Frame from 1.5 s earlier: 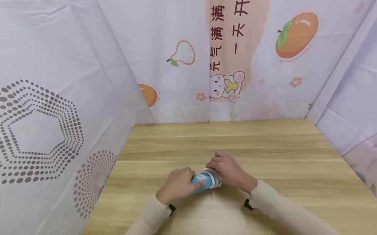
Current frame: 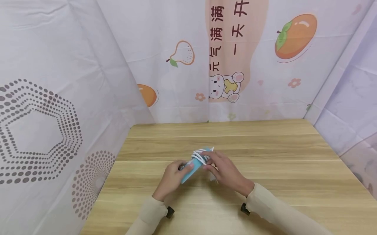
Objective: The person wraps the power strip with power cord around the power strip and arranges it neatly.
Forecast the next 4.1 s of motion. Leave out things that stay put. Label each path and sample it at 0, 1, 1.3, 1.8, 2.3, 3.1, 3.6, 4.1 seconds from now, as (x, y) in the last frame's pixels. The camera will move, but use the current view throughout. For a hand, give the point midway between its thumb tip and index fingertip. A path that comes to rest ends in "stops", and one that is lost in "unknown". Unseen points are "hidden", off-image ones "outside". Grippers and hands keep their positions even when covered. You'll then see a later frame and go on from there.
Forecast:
blue power strip with white cord: (196, 164) (192, 160) (191, 160) (193, 162) (197, 164) (204, 165) (206, 167) (207, 170)
left hand: (190, 166) (186, 162) (186, 161) (187, 162) (193, 168) (200, 175) stops
right hand: (201, 163) (205, 166) (201, 164) (200, 168) (201, 172) (203, 170) (206, 179) (211, 193)

